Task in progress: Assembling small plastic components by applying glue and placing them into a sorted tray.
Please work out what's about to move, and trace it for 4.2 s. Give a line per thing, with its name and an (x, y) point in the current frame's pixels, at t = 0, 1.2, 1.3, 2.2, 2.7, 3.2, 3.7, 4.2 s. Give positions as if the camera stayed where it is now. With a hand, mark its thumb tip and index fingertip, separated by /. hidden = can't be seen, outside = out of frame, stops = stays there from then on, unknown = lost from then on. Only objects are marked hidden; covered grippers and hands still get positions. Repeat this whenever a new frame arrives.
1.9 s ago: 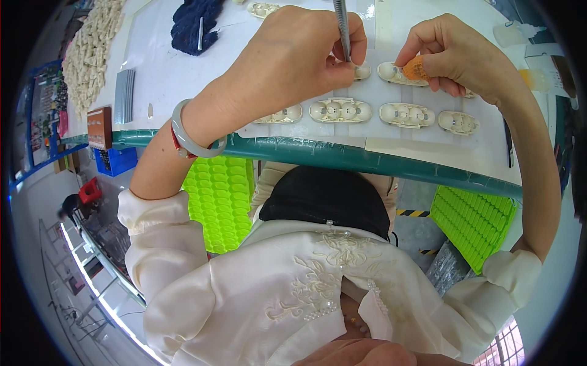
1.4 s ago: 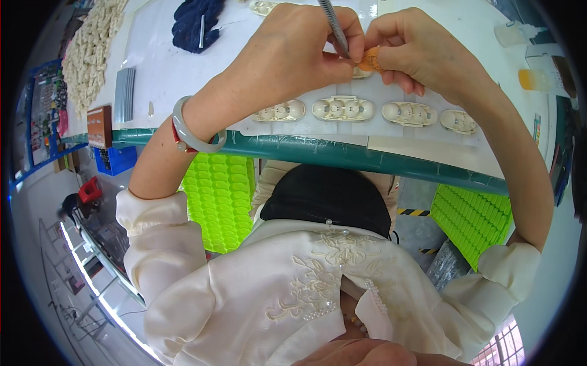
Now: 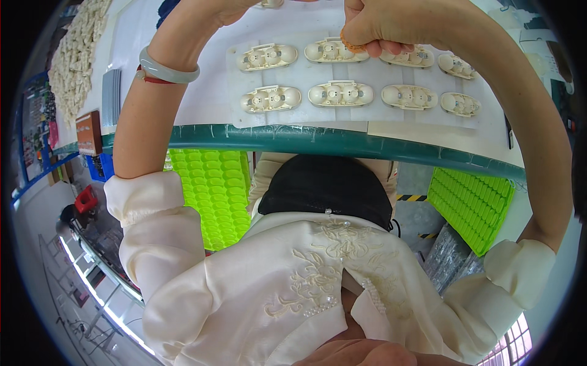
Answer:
gray stick of stacked small metal parts: hidden (309, 18) (313, 19) (247, 21) (250, 24) (243, 26) (248, 27) (229, 28)
left hand: outside (319, 49)/(319, 38) (321, 49)/(321, 38) (268, 38)/(262, 30) (274, 51)/(272, 45) (272, 56)/(270, 50) (278, 56)/(267, 46) (242, 34)/(232, 29)
right hand: (365, 39)/(387, 51) (358, 35)/(357, 42) (364, 30)/(361, 36) (337, 41)/(346, 42) (364, 34)/(345, 37) (284, 47)/(292, 53) (310, 44)/(302, 49) (299, 41)/(298, 47)

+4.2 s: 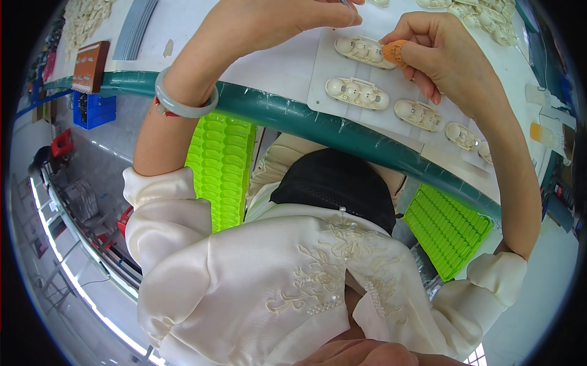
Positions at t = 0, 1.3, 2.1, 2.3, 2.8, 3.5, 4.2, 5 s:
gray stick of stacked small metal parts: (348, 5) (340, 20) (324, 13) (311, 3) outside outside (465, 55) (478, 69)
left hand: (360, 17)/(349, 7) (354, 42)/(350, 35) (339, 35)/(334, 23) outside outside (403, 28)/(401, 15) (467, 75)/(463, 63) (476, 97)/(476, 79)
right hand: (396, 50)/(389, 54) (387, 43)/(384, 49) (368, 34)/(371, 41) (375, 38)/(380, 42) (366, 37)/(371, 45) (487, 71)/(480, 63) (470, 108)/(468, 92) (472, 117)/(473, 104)

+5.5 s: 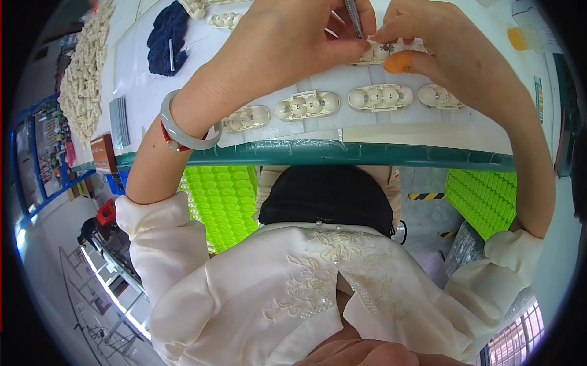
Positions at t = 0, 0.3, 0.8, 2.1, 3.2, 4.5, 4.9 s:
gray stick of stacked small metal parts: (353, 15) (349, 17) (336, 17) (243, 88) (423, 43) (393, 36) (404, 39)
left hand: (368, 47)/(363, 28) (362, 52)/(360, 35) (353, 47)/(350, 33) (306, 115)/(295, 95) (451, 93)/(443, 72) (426, 83)/(423, 62) (426, 88)/(425, 73)
right hand: (393, 64)/(386, 43) (380, 46)/(381, 45) (380, 46)/(390, 55) (380, 48)/(389, 46) (452, 110)/(449, 86) (457, 89)/(445, 86) (460, 91)/(446, 85)

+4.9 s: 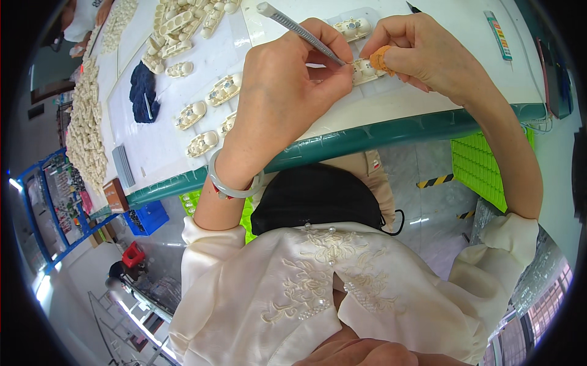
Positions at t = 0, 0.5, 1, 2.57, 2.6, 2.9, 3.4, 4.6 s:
gray stick of stacked small metal parts: (305, 35) (306, 39) (203, 29) (275, 55) (273, 57) (270, 62) (258, 65) (271, 56)
left hand: (344, 70)/(338, 57) (347, 72)/(340, 61) (276, 44)/(264, 29) (304, 88)/(297, 76) (304, 88)/(297, 77) (301, 89)/(297, 82) (297, 89)/(292, 80) (300, 87)/(291, 73)
right hand: (386, 59)/(373, 59) (385, 59)/(367, 57) (352, 64)/(364, 71) (382, 66)/(370, 64) (382, 66)/(370, 63) (367, 60)/(352, 55) (321, 79)/(322, 83) (335, 83)/(327, 79)

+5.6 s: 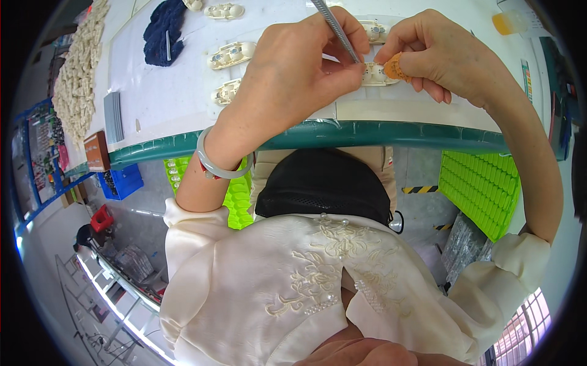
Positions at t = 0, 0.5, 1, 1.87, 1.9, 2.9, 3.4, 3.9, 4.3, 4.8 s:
gray stick of stacked small metal parts: (335, 27) (337, 31) (301, 11) (266, 36) (267, 36) (226, 30) (248, 59) (252, 62) (269, 56) (189, 66)
left hand: (359, 68)/(355, 52) (356, 69)/(352, 60) (329, 48)/(323, 38) (299, 72)/(292, 59) (300, 73)/(294, 60) (271, 58)/(263, 47) (281, 79)/(277, 71) (283, 82)/(281, 74) (284, 82)/(284, 76) (228, 76)/(224, 62)
right hand: (403, 67)/(388, 66) (395, 61)/(390, 65) (372, 63)/(379, 78) (392, 65)/(378, 64) (394, 66)/(378, 64) (321, 72)/(326, 71) (320, 79)/(326, 73) (318, 73)/(315, 65) (316, 73)/(313, 73) (305, 74)/(311, 69)

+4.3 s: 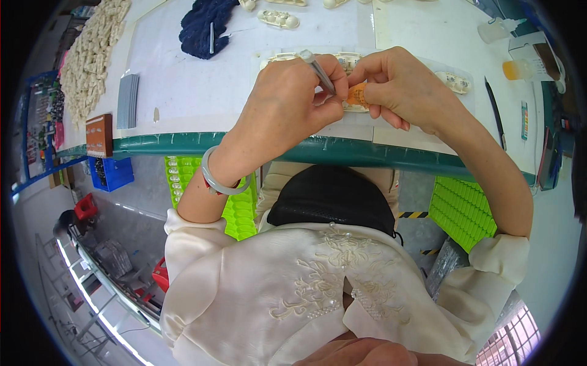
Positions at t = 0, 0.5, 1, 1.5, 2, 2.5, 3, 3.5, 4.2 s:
gray stick of stacked small metal parts: (319, 72) (242, 63) (255, 79) (259, 72) (260, 77) (269, 72) (235, 68) (249, 72) (237, 80)
left hand: (329, 99)/(330, 94) (281, 82)/(279, 68) (288, 98)/(285, 93) (284, 100)/(280, 95) (286, 98)/(283, 90) (292, 97)/(291, 90) (260, 81)/(254, 71) (274, 94)/(270, 88) (269, 100)/(267, 95)
right hand: (360, 96)/(352, 96) (350, 95)/(352, 92) (349, 96)/(355, 90) (333, 86)/(329, 80) (309, 92)/(310, 93) (319, 86)/(311, 89) (299, 89)/(311, 96) (301, 89)/(315, 92) (286, 84)/(295, 92)

